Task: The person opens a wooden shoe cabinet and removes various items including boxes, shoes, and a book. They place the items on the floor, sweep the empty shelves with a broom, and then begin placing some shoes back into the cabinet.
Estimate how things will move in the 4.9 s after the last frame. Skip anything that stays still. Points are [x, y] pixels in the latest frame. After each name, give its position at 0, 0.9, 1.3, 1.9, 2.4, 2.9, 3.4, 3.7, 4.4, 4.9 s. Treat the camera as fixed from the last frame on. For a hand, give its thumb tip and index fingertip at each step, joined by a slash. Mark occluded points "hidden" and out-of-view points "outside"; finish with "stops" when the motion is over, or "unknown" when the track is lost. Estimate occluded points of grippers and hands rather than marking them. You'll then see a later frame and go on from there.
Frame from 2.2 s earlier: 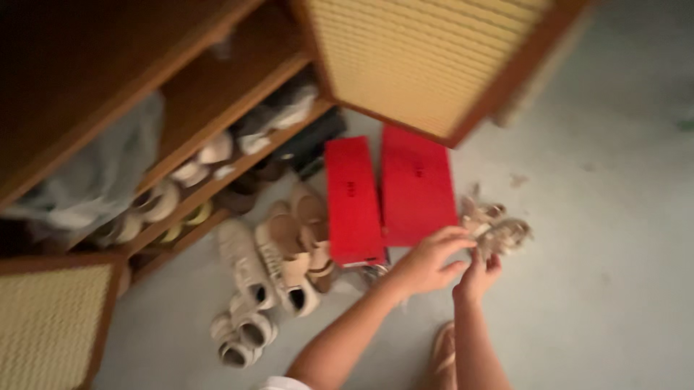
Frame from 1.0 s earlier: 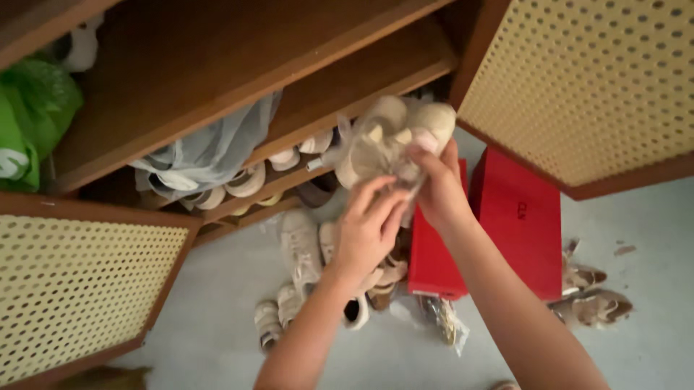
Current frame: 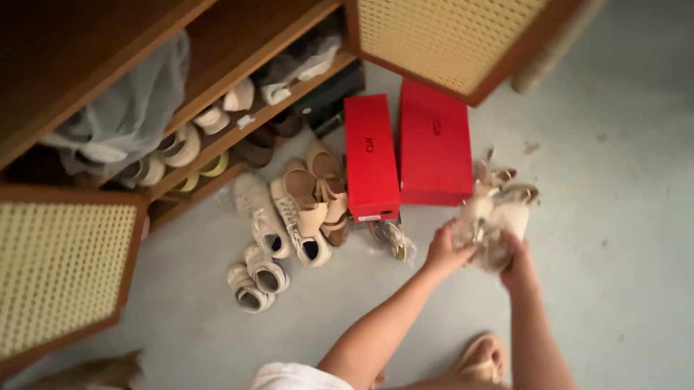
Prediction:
cream baby shoes in clear wrap: [490, 225] [437, 236] stops
gray shoes in translucent bag: [125, 108] [121, 105] [167, 128] [434, 174] [573, 211] [557, 229] stops
pair of beige perforated clogs: [161, 158] [161, 158] [161, 158] [161, 158] [161, 158] [161, 158] [161, 158] [161, 158] [161, 158] [173, 146]
left hand: [476, 247]/[454, 218] [107, 125]/[38, 130] [193, 177]/[170, 173] [219, 202]/[211, 195] [512, 238]/[509, 210] [401, 188]/[405, 171] [193, 157]/[152, 142] [192, 159]/[156, 139] [188, 149]/[157, 135] [166, 152]/[168, 158]
right hand: [506, 232]/[502, 224] [257, 186]/[250, 165] [231, 133]/[227, 135] [443, 221]/[434, 205] [549, 243]/[533, 221] [460, 183]/[467, 165] [261, 177]/[259, 163] [252, 187]/[248, 173] [238, 142]/[250, 141] [195, 129]/[202, 128]

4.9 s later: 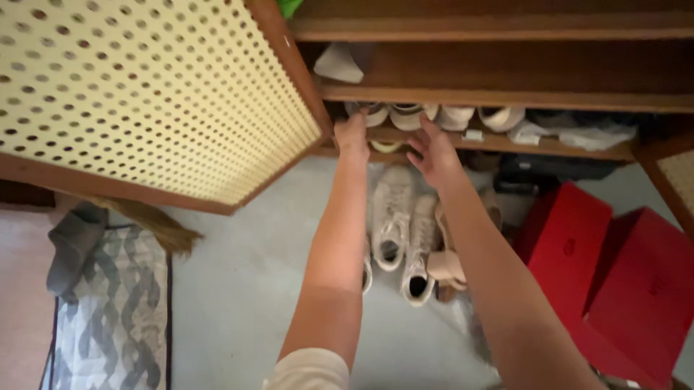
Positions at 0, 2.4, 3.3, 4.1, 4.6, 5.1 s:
pair of beige perforated clogs: [390, 114] [259, 272] stops
pair of small white and red sneakers: [480, 117] [470, 118] [378, 210] [351, 195] stops
pair of black sandals: hidden hidden hidden [590, 130] [594, 125] [577, 137]
left hand: [366, 106]/[356, 107] [352, 248]/[335, 225] [357, 241]/[353, 226] [466, 191]/[460, 171] [573, 98]/[546, 89] [536, 136]/[511, 123]
right hand: [426, 119]/[422, 117] [480, 146]/[488, 120] [395, 256]/[396, 246] [540, 169]/[563, 155] [629, 115]/[624, 116] [595, 153]/[605, 144]

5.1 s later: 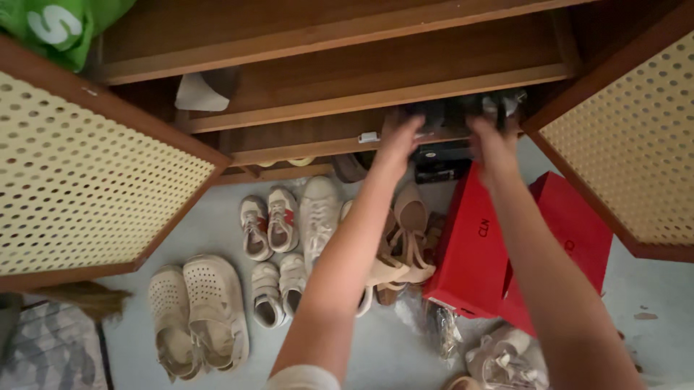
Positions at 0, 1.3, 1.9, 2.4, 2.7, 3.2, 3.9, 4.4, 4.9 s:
pair of black sandals: [455, 113] [233, 283] stops
white plastic bag of footwear: [454, 112] [454, 112] [454, 108] [423, 164] [430, 171] [341, 232] [182, 341] stops
beige slide sandal with lettered strap: hidden hidden hidden [479, 131] [483, 139] [438, 205] [245, 244] stops
beige slide sandal with lettered strap: hidden hidden hidden [509, 95] [509, 95] [509, 95] [509, 95] [457, 99] [350, 264]
left hand: [419, 120]/[400, 110] [306, 261]/[286, 246] [428, 107]/[419, 105] [385, 211]/[392, 190] [409, 188]/[407, 181] [297, 296]/[304, 283] [294, 278]/[276, 257] [356, 254]/[350, 238] [281, 254]/[266, 241]
right hand: [473, 124]/[482, 113] [439, 161]/[452, 157] [489, 112]/[487, 106] [481, 228]/[472, 220] [520, 187]/[513, 181] [498, 258]/[499, 236] [423, 140]/[457, 113] [462, 131]/[488, 103] [376, 308]/[378, 252]

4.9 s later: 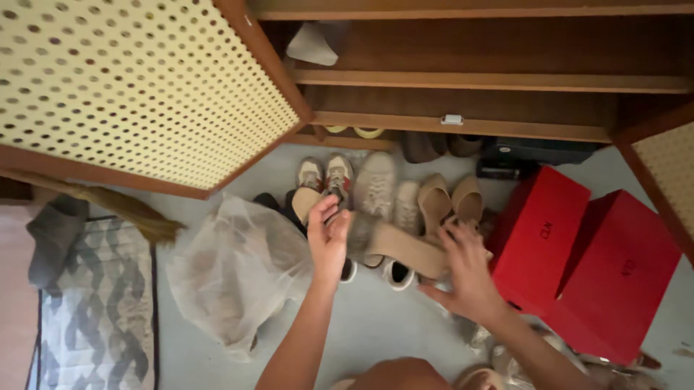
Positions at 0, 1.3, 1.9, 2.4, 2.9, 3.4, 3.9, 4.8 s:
beige slide sandal with lettered strap: [399, 245] [338, 228] [338, 228] [338, 228] [338, 228] hidden hidden hidden
small open cardboard carton: [314, 42] [432, 165] [396, 225] [405, 199] stops
small white child's clog: hidden hidden hidden hidden [380, 90] [350, 196] stops
small white child's clog with pink decoration: hidden hidden hidden hidden [428, 94] [431, 182] [483, 160] [483, 160]
left hand: [347, 214]/[336, 200] [381, 265]/[396, 249] [350, 233]/[352, 216] outside [386, 129]/[399, 103] [354, 238]/[359, 214] [357, 212]/[382, 196] outside
right hand: [426, 285]/[444, 233] [451, 197]/[428, 187] [403, 265]/[410, 246] [411, 81]/[433, 44] [418, 32]/[429, 18] [452, 201]/[451, 191] [381, 296]/[370, 237] outside/[164, 282]

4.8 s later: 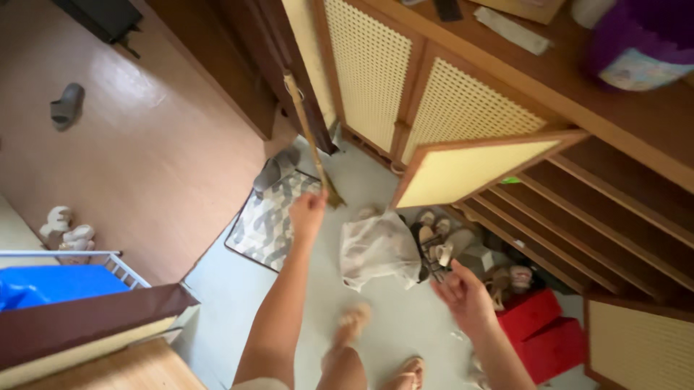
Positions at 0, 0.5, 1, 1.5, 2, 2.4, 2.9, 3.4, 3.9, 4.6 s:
straw broom with long handle: [311, 146] [319, 162] [325, 199] [383, 290] [507, 224] [580, 257] [537, 251] [495, 329] [554, 293] [479, 229]
left hand: [320, 193]/[316, 197] [276, 103]/[290, 110] [309, 179]/[307, 181] [327, 377]/[339, 370] outside/[486, 370] outside/[596, 367] outside/[551, 378] outside outside/[518, 377] [579, 353]/[561, 329]
right hand: [455, 264]/[456, 278] [376, 235]/[367, 228] [371, 247]/[364, 242] [408, 354]/[396, 347] outside outside outside outside outside outside

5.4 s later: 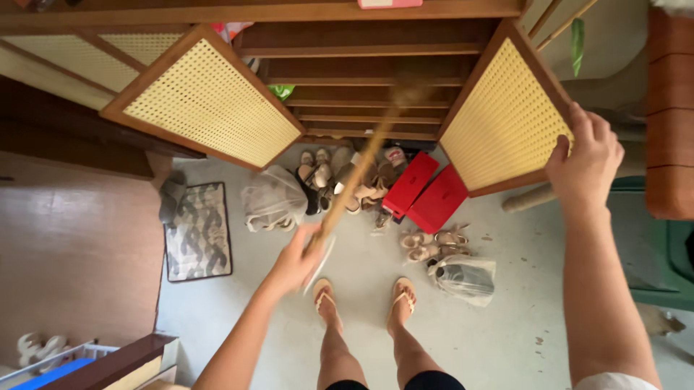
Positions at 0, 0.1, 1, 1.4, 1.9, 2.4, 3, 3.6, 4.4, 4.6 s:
straw broom with long handle: [367, 159] [366, 202] [287, 166] [326, 177] [383, 175] [308, 180] [283, 204] [303, 168] [356, 185] [370, 228]
left hand: [319, 251]/[318, 232] [293, 303]/[298, 280] [308, 223]/[298, 210] [328, 214]/[321, 201] [354, 251]/[351, 237] [304, 247]/[297, 236] [280, 271]/[274, 261] [317, 207]/[307, 201] [360, 219]/[355, 212] [337, 295]/[338, 284]
right hand: [563, 144]/[573, 115] [557, 146]/[573, 113] [485, 196]/[493, 187] [531, 184]/[574, 148] [533, 190]/[557, 169] [525, 189]/[545, 173] [524, 195]/[539, 178] [464, 229]/[468, 221] [441, 244]/[446, 223] [432, 241]/[436, 223]

